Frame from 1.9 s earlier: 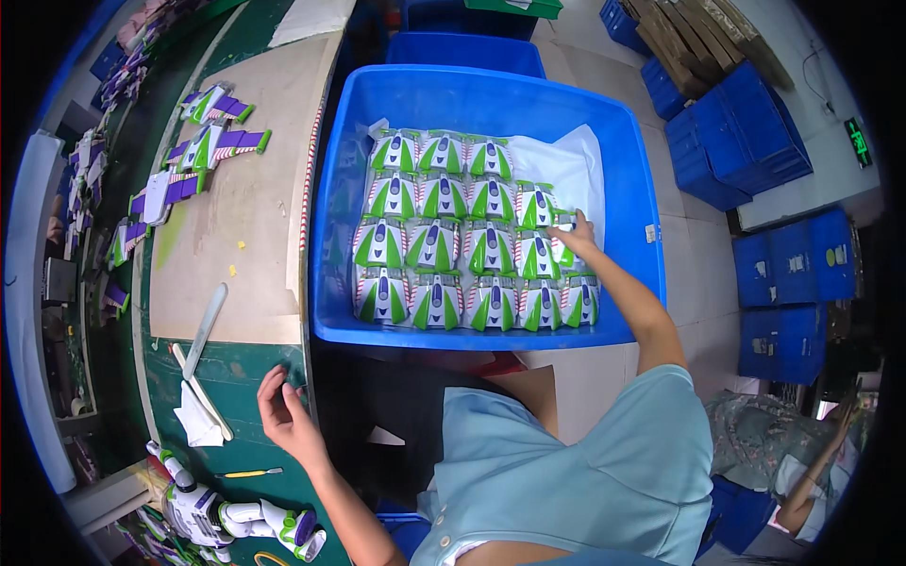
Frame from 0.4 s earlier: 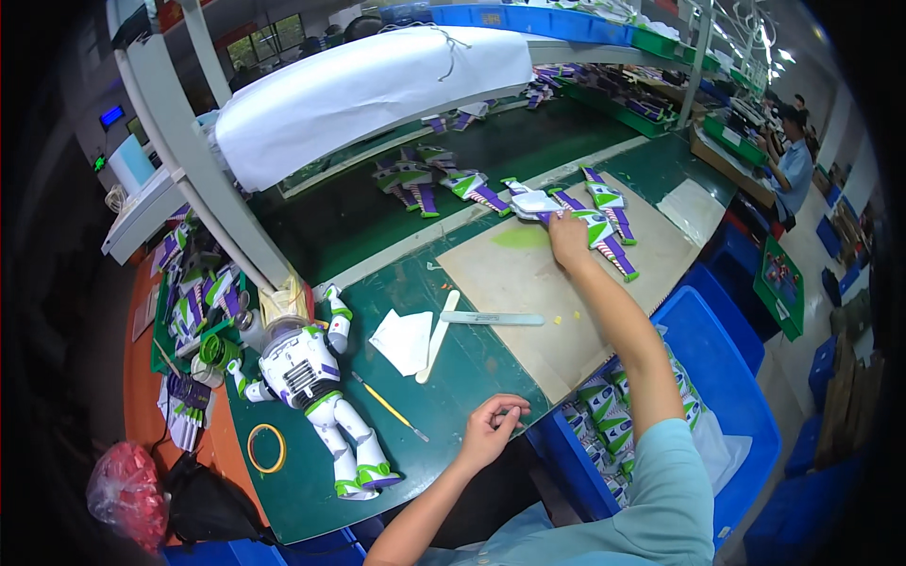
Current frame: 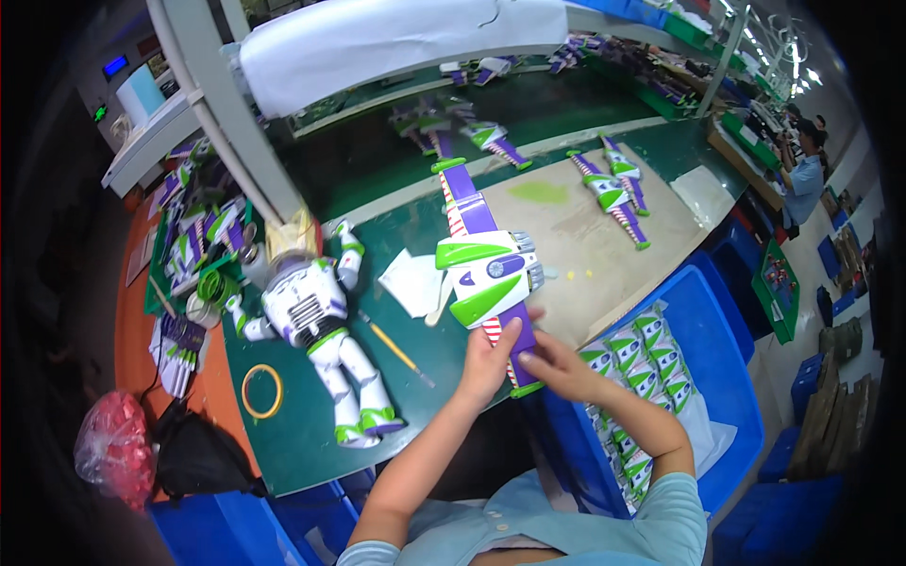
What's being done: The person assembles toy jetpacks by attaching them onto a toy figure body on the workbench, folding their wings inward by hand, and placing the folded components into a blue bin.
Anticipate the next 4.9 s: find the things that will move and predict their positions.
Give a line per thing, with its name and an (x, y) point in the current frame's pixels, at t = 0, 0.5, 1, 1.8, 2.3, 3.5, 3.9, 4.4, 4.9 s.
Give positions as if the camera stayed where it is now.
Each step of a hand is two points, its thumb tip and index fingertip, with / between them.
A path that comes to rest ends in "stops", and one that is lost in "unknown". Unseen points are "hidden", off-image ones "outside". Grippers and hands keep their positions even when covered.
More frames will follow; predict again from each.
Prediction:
white, green and purple toy jetpack: (487, 276) (424, 379) (388, 411) (270, 325) (277, 312) (306, 288) (309, 316) (586, 398) (685, 411)
left hand: (515, 325)/(521, 318) (367, 443)/(374, 444) (280, 398)/(297, 418) (267, 354)/(273, 333) (295, 313)/(297, 307) (297, 306)/(287, 284) (324, 341)/(279, 329) (543, 410)/(538, 354) (500, 362)/(496, 337)
right hand: (541, 330)/(530, 322) (501, 244)/(500, 262) (405, 407)/(382, 358) (289, 309)/(284, 263) (292, 274)/(290, 253) (370, 217)/(374, 208) (344, 315)/(339, 275) (581, 421)/(607, 381) (683, 404)/(703, 423)

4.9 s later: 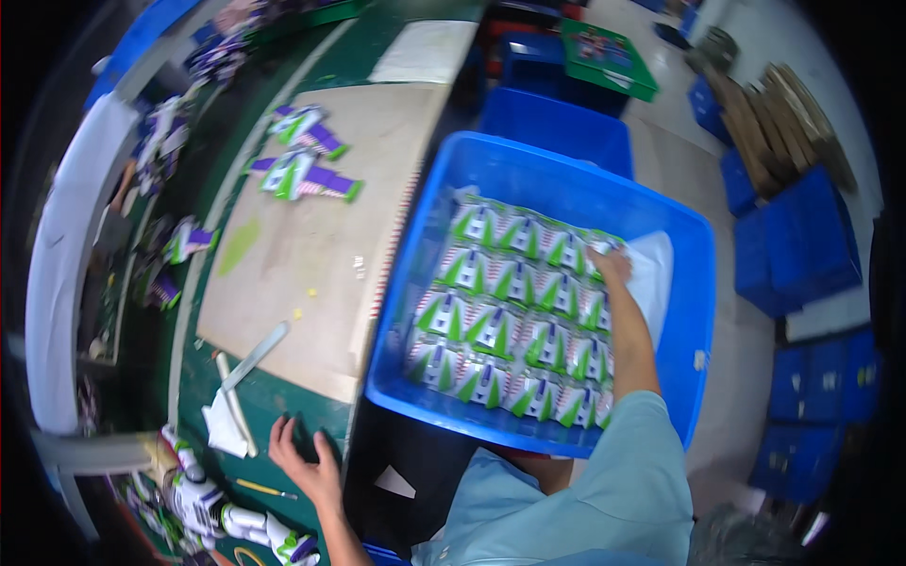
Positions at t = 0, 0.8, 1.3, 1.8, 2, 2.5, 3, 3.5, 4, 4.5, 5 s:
white, green and purple toy jetpack: (290, 174) (296, 175) (258, 440) (244, 555) outside (197, 544) (195, 518) (191, 511) (187, 510) (190, 482) (195, 524)
left hand: (321, 437)/(297, 423) (324, 420)/(313, 406) (314, 473)/(313, 451) outside outside outside/(229, 551) (224, 531)/(219, 520) (213, 506)/(212, 499) (201, 555)/(196, 542) (193, 515)/(179, 505) (220, 527)/(201, 531)
right hand: (591, 253)/(631, 250) (322, 204)/(330, 159) (262, 345)/(259, 318) (216, 467)/(228, 462) (232, 522)/(200, 498) (218, 542)/(204, 517) (185, 508)/(166, 492) (180, 500)/(165, 485) (177, 501)/(164, 486) (161, 403)/(159, 387) (203, 514)/(180, 477)

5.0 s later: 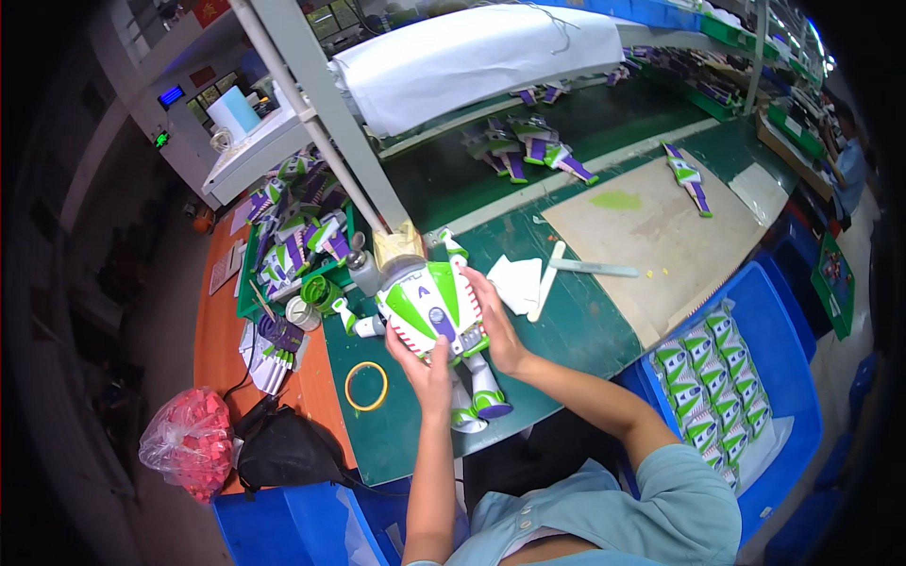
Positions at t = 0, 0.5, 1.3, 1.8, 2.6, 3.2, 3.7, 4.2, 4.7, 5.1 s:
white, green and purple toy jetpack: (435, 311) (670, 404) (743, 461) hidden hidden hidden hidden hidden (729, 432) (729, 432)
white, green and purple toy jetpack: (685, 173) (685, 173) (685, 173) (692, 178) (581, 270) (552, 315) (571, 326) (570, 336) stops
light blue flat file: (595, 267) (595, 267) (595, 267) (595, 267) (602, 269) (608, 271) (621, 298) stops
yellow-handled craft knife: (496, 343) (496, 343) (496, 343) (496, 343) (496, 343) (496, 343) (534, 317) (582, 281) (640, 434) (639, 444)
left hand: (432, 337)/(391, 322) (652, 410)/(657, 355) (610, 348)/(610, 326) (621, 350)/(623, 343) (589, 315)/(593, 305) (566, 363)/(559, 348) (587, 409)/(588, 407) (584, 423)/(585, 413) stops
right hand: (482, 311)/(469, 271) (661, 429)/(673, 385) (746, 443)/(762, 456) (694, 213)/(710, 197) (621, 334)/(618, 310) (611, 281)/(616, 259) (484, 339)/(480, 321) (579, 282)/(558, 268) (609, 440)/(593, 418) (599, 445)/(592, 419)

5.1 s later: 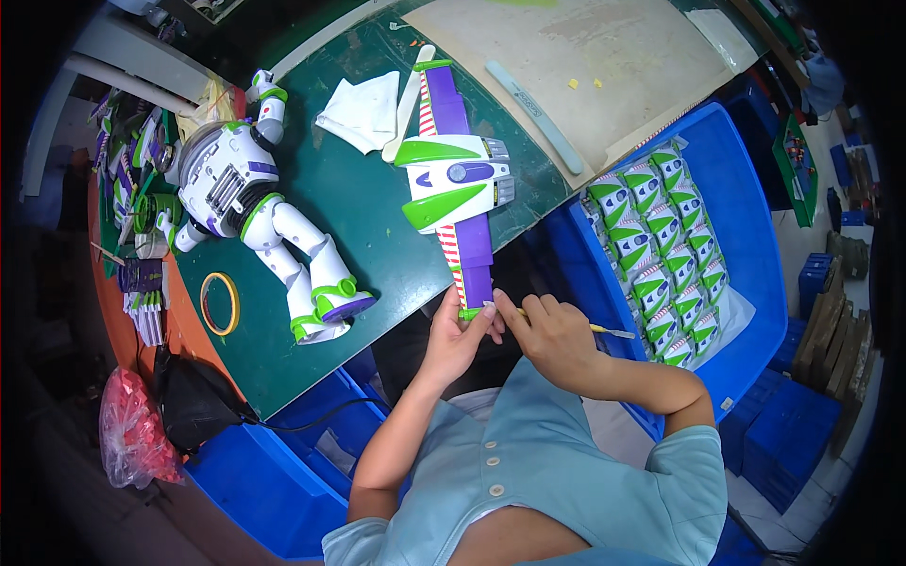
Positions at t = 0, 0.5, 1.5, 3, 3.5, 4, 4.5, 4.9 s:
white, green and purple toy jetpack: (454, 180) (451, 182) (415, 187) (181, 332) (186, 207) (186, 191) (187, 192) (209, 162)
yellow-handled craft knife: (578, 325) (582, 330) (538, 116) (472, 82) stops
left hand: (494, 307)/(491, 286) (497, 306)/(494, 284) (456, 297)/(462, 290) (188, 311)/(202, 266) (216, 233)/(227, 220) (230, 206)/(228, 197) (132, 252)/(139, 228) (199, 195)/(189, 179)
right hand: (521, 329)/(504, 294) (521, 326)/(507, 292) (550, 167)/(538, 133) (238, 283)/(227, 232) (204, 178)/(187, 152) (189, 167)/(189, 142) (189, 168)/(192, 146) (277, 46)/(283, 39)

